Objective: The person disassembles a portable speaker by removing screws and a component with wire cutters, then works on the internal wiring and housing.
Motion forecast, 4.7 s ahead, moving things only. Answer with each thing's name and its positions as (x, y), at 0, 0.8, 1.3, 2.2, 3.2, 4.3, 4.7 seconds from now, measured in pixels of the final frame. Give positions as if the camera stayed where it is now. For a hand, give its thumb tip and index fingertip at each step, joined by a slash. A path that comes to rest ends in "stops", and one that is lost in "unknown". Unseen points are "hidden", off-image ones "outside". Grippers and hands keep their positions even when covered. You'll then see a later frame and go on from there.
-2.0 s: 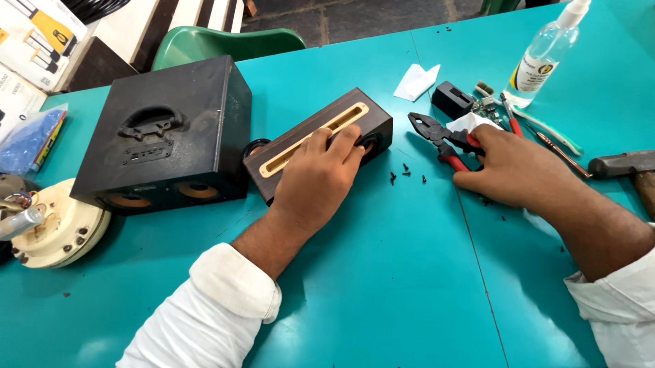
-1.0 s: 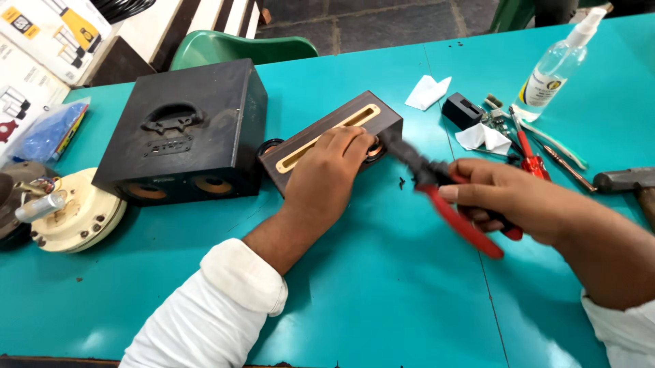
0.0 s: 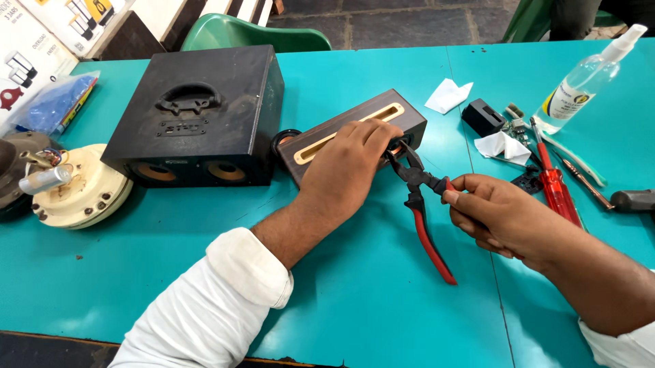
red-handled pliers: (426, 196) (432, 219) (441, 210) (436, 205) (430, 216) (428, 211) (396, 197)
small brown wooden speaker: (350, 138) (359, 143) (359, 143) (359, 143) (359, 143) (382, 152) (397, 141)
left hand: (382, 156)/(394, 132) (442, 222)/(490, 193) (456, 218)/(499, 200) (441, 228)/(411, 186) (417, 200)/(432, 205) (437, 241)/(438, 206) (397, 228)/(409, 179)
right hand: (446, 191)/(452, 210) (461, 189)/(447, 200) (463, 183)/(441, 199) (436, 204)/(427, 200) (437, 203)/(446, 254) (442, 171)/(439, 129) (442, 168)/(455, 125)

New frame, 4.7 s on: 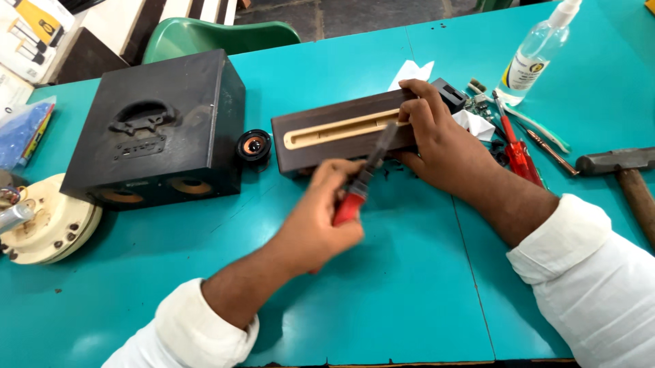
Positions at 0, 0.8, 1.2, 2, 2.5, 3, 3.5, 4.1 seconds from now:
red-handled pliers: (356, 191) (313, 173) (315, 168) (324, 176) (326, 178) (329, 177) (336, 177) (336, 177)
small brown wooden speaker: (350, 136) (380, 122) (382, 111) (379, 109) (378, 110) (379, 109) (380, 109) (386, 110)
left hand: (359, 221)/(367, 171) (314, 184)/(299, 171) (317, 180)/(306, 174) (329, 188)/(314, 192) (332, 190)/(307, 207) (336, 190)/(309, 207) (339, 193)/(313, 206) (343, 190)/(318, 201)
right hand: (402, 156)/(407, 113) (402, 154)/(432, 117) (399, 145)/(430, 116) (398, 141)/(428, 117) (395, 143)/(427, 119) stops

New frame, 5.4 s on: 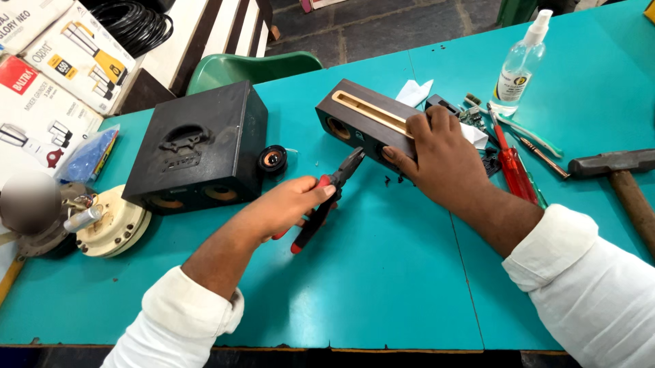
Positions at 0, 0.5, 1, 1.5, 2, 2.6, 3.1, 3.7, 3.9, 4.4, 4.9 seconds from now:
red-handled pliers: (327, 190) (334, 186) (337, 182) (330, 187) (335, 187) (326, 183) (335, 186) (336, 185) (336, 183) (321, 186) (379, 230)
left hand: (329, 188)/(332, 197) (340, 189)/(322, 204) (345, 186)/(331, 200) (331, 184)/(333, 195) (343, 188)/(327, 204) (325, 165)/(332, 191) (342, 191)/(318, 205) (347, 189)/(324, 198) (340, 188)/(324, 203) (326, 183)/(325, 198) (378, 249)/(371, 227)

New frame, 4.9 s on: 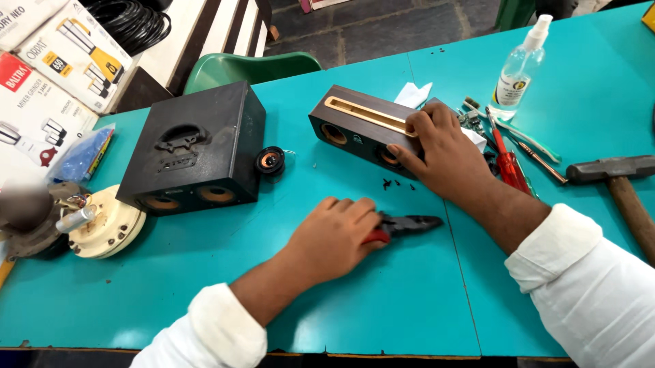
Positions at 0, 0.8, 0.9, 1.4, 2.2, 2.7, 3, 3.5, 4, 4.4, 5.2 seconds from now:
red-handled pliers: (381, 229) (397, 230) stops
left hand: (381, 247)/(374, 225) (377, 162)/(364, 153) (377, 158)/(366, 151) (372, 157)/(368, 152) (356, 149)/(347, 118) (358, 157)/(343, 122) (360, 161)/(343, 129) (359, 162)/(353, 128) stops
right hand: (394, 150)/(413, 125) (395, 151)/(413, 127) (393, 152)/(412, 128) (394, 153)/(412, 131) (399, 151)/(408, 126) (410, 139)/(415, 117) (403, 144)/(412, 144) (406, 141)/(408, 149) (407, 144)/(408, 150) (407, 148)/(412, 144) (409, 143)/(408, 151)

